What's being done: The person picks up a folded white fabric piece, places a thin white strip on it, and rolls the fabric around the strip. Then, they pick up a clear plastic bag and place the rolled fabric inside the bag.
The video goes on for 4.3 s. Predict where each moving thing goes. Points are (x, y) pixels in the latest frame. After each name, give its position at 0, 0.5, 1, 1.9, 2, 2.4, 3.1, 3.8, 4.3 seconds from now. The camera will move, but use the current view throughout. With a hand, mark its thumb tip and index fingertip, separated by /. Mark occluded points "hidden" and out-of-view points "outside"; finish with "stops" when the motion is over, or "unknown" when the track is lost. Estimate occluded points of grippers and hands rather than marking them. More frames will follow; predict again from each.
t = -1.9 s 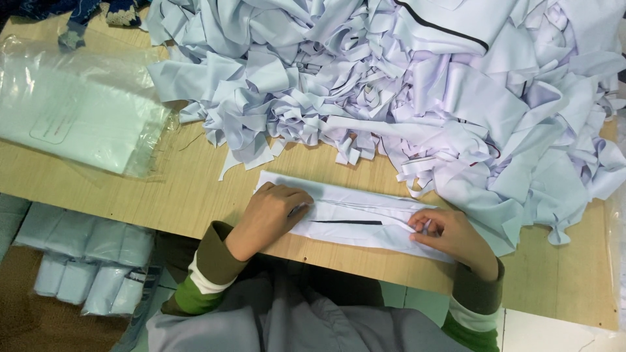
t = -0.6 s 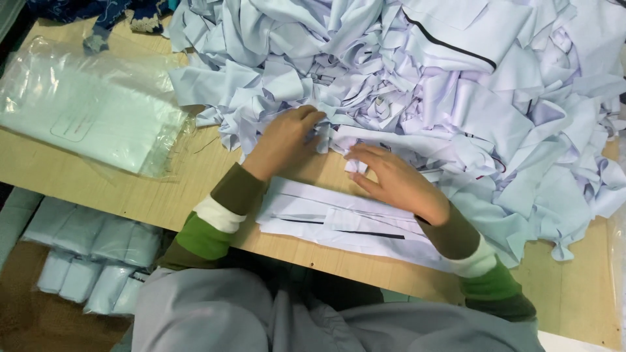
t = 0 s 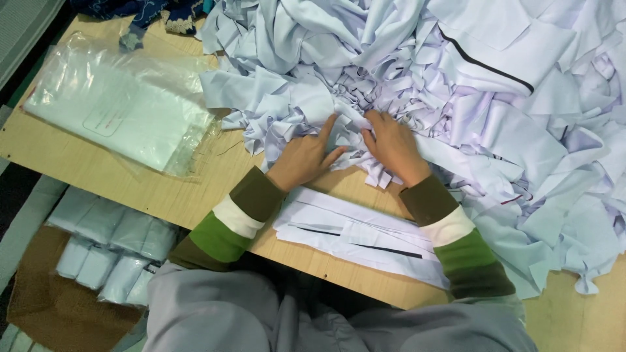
white fabric strip: hidden (360, 150) (390, 200) (370, 206) (379, 205) (370, 199) (367, 225) (365, 227) (362, 229)
left hand: (344, 150)/(334, 117) (330, 154)/(310, 103) (353, 168)/(360, 161) (370, 211)/(363, 204) (366, 207)/(354, 202) (336, 199)/(351, 173) (317, 223)/(308, 209) (313, 210)/(296, 197) (339, 159)/(348, 152)
right hand: (363, 132)/(365, 116) (389, 173)/(389, 169) (403, 211)/(405, 220) (366, 220)/(367, 202) (379, 215)/(383, 207) (439, 201)/(415, 201) (433, 239)/(435, 244) (419, 222)/(425, 205) (394, 215)/(391, 197)

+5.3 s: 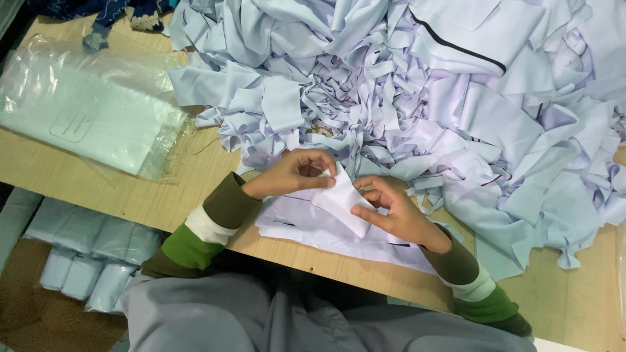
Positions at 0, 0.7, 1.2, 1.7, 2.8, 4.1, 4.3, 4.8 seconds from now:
tapered white fabric piece: (342, 200) (335, 222) (337, 221) (335, 219) hidden hidden hidden hidden
short white fabric strip: hidden hidden hidden (311, 151) (348, 196) (339, 219) stops
long white strip with dark edge: hidden hidden hidden hidden hidden hidden (379, 159) (404, 143)
left hand: (335, 182)/(337, 173) (287, 211)/(292, 202) (281, 212)/(288, 203) (298, 139)/(302, 133) (331, 189)/(320, 182) (300, 164)/(305, 139) (293, 156)/(293, 145) (297, 159)/(299, 112)
right hand: (354, 213)/(352, 189) (389, 238)/(408, 244) (403, 228)/(421, 230) (388, 217)/(394, 207) (382, 197)/(376, 191) (379, 200)/(376, 184) (383, 190)/(376, 168) (446, 141)/(438, 137)

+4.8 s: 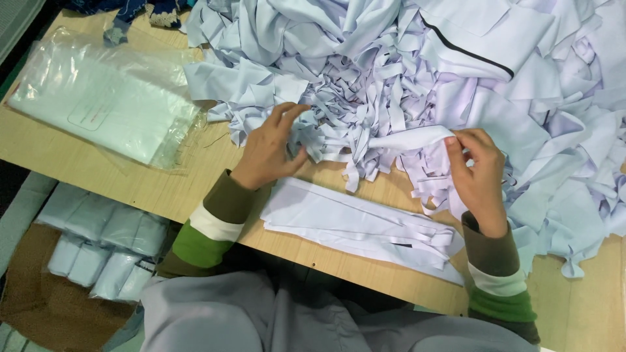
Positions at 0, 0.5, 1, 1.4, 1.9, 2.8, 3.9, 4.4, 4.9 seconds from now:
long white strip with dark edge: (409, 139) (349, 197) (355, 186) (364, 185) (382, 204) (394, 236) (402, 239) (397, 237) (376, 233)
left hand: (304, 151)/(308, 105) (344, 200)/(352, 189) (302, 145)/(292, 152) (266, 118)/(262, 121) (270, 131)/(287, 136) (307, 217)/(291, 195) (273, 202)/(271, 197) (312, 218)/(309, 202) (319, 222)/(317, 211)
right hand: (450, 137)/(443, 134) (355, 216)/(351, 207) (406, 216)/(413, 222) (457, 231)/(464, 237) (500, 250)/(507, 261) (516, 272)/(504, 262) (534, 272)/(527, 260) (501, 256)/(500, 249) (427, 205)/(433, 195)

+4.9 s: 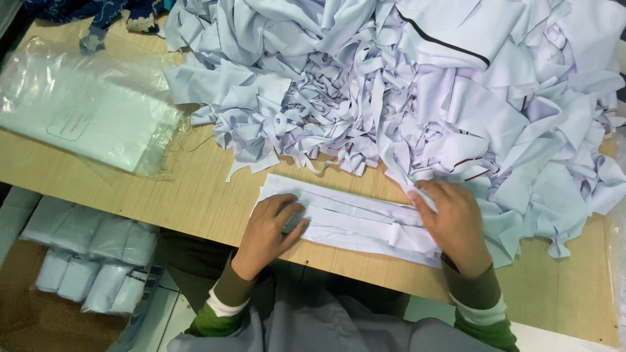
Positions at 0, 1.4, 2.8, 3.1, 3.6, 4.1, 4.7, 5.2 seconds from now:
long thin white strip: (409, 184) (433, 184) (360, 193) (337, 198) (314, 211) (308, 198) (304, 198) (302, 192)
left hand: (306, 220)/(303, 208) (395, 188)/(380, 180) (256, 161)/(250, 157) (215, 168)/(205, 169) (213, 177)/(207, 171) (202, 156)/(197, 150) (209, 185)/(205, 156) (186, 151)/(182, 156)
right hand: (410, 196)/(415, 186) (422, 214)/(424, 205) (447, 224)/(459, 226) (454, 228)/(453, 216) (421, 240)/(422, 234) (424, 236)/(424, 227) stops

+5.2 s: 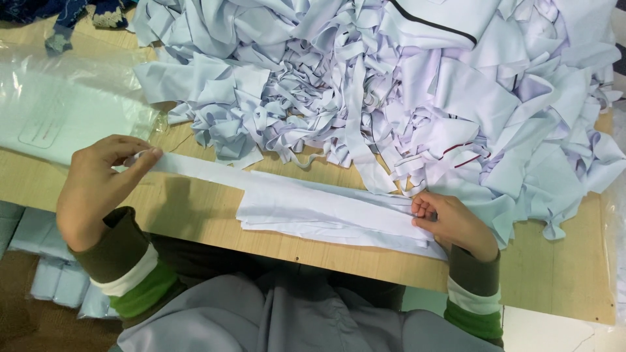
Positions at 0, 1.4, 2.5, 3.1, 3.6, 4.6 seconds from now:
folded white fabric stack: (338, 215) (338, 215) (338, 215) (338, 215) (336, 213) (319, 214)
long thin white strip: (284, 189) (326, 207) (335, 208) (334, 206) hidden hidden
left hand: (157, 152)/(154, 159) (259, 187)/(262, 173) (262, 203)/(259, 187) (253, 188)/(229, 180) (271, 198)/(251, 184) (259, 200)/(241, 162)
right hand: (415, 223)/(416, 218) (410, 223)/(414, 214) (373, 225)/(364, 224) (405, 230)/(407, 202) (405, 232)/(406, 206) (297, 217)/(286, 193)

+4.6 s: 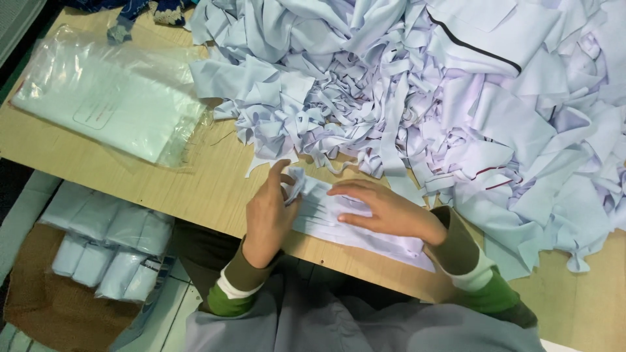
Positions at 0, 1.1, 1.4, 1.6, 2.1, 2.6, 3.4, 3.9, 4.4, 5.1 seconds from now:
folded white fabric stack: (347, 220) (323, 207) (320, 207) (325, 211) (332, 215) (335, 214) (337, 215) (334, 208) (339, 204) (339, 203)
left hand: (296, 200)/(286, 161) (310, 206)/(279, 199) (306, 207)/(288, 202) (304, 213)/(306, 204) (310, 228)/(324, 210) (309, 227)/(328, 215) (319, 238)/(337, 221) (324, 217)/(309, 204) (314, 213)/(322, 195) (309, 215)/(333, 201)
right hand: (338, 219)/(327, 195) (316, 201)/(311, 187) (316, 198)/(314, 189) (322, 193)/(325, 190) (330, 187)/(326, 183) (337, 201)/(326, 179) (339, 199)/(325, 176) (341, 193)/(327, 173) (350, 192)/(333, 163) (350, 192)/(332, 163)

